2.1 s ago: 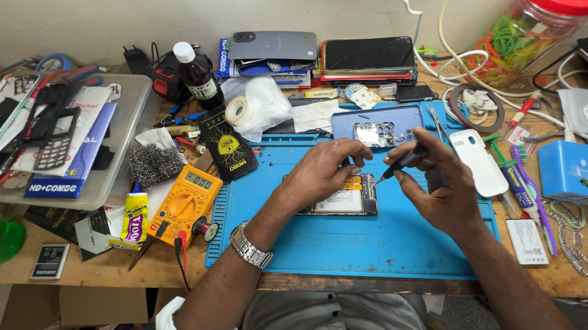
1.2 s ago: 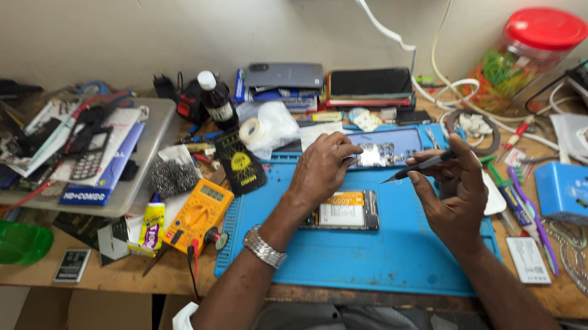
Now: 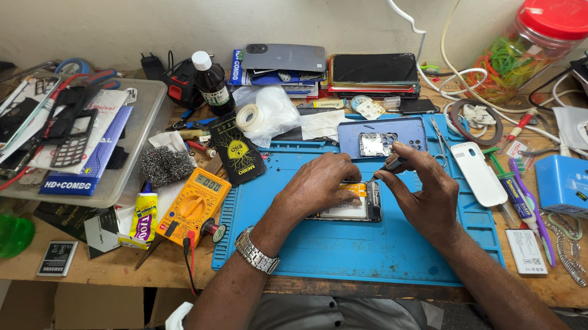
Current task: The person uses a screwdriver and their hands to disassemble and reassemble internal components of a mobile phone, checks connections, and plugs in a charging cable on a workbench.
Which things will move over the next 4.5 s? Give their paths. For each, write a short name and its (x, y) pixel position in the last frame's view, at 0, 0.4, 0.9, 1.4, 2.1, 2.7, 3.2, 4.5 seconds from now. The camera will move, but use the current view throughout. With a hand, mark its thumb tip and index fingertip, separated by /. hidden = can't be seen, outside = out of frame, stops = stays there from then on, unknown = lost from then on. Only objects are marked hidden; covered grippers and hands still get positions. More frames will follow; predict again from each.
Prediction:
black precision screwdriver: (392, 166) (378, 159) (388, 158) (383, 159) (383, 159) (380, 160) (385, 156) (413, 147)
left hand: (358, 206)/(355, 185) (364, 189)/(368, 157) (384, 173)/(387, 131) (384, 178)/(384, 137) (379, 174)/(388, 135) (356, 169)/(360, 167) (359, 176)/(361, 178) (355, 154)/(363, 146)
right hand: (378, 178)/(395, 146) (374, 168)/(375, 137) (384, 163)/(390, 135) (386, 162)/(388, 136) (379, 171)/(387, 141) (376, 176)/(383, 133) (377, 175)/(387, 126) (406, 153)/(433, 108)

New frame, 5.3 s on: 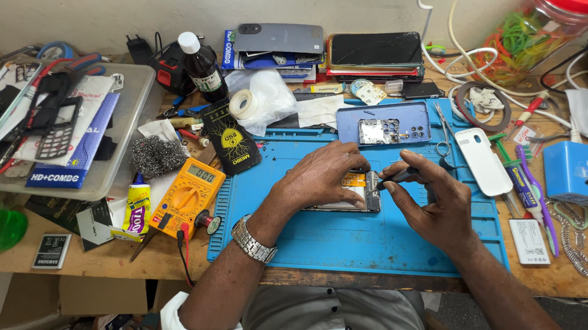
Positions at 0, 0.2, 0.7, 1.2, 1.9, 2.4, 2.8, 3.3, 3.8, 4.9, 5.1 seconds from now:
black precision screwdriver: (397, 177) (402, 176) (430, 166) (406, 179) (391, 181) (396, 174) (399, 173) (397, 173) (401, 178) (396, 179) (405, 174)
left hand: (359, 214)/(365, 172) (361, 211)/(369, 173) (356, 142)/(356, 139) (363, 206)/(370, 170) (362, 208)/(369, 170) (400, 199)/(406, 136) (399, 196)/(407, 143) (400, 197)/(407, 146) (397, 192)/(409, 145) (370, 176)/(370, 170) (369, 181)/(370, 179)
right hand: (390, 187)/(404, 152) (395, 183)/(416, 149) (421, 174)/(463, 138) (399, 186)/(417, 153) (385, 194)/(395, 159) (394, 185)/(400, 156) (396, 182)/(407, 152) (396, 183)/(406, 156) (396, 191)/(410, 160) (389, 193)/(406, 149) (399, 189)/(425, 140)

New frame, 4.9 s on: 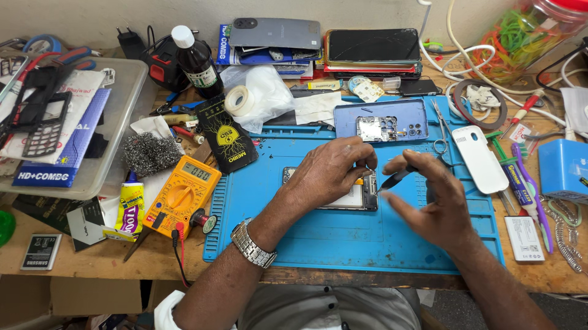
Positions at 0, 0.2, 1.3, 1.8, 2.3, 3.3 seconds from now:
black precision screwdriver: (396, 178) (406, 173) (395, 187) (391, 188) (387, 195) (383, 195)
left hand: (369, 175)/(369, 168) (368, 180)/(368, 177) (352, 212)/(364, 164) (351, 211)/(362, 166) (352, 213)/(363, 165) (358, 211)/(378, 168)
right hand: (388, 192)/(407, 148) (399, 188)/(427, 138) (388, 198)/(402, 167) (384, 201)/(398, 170) (376, 209)/(396, 180) (381, 204)/(387, 179)

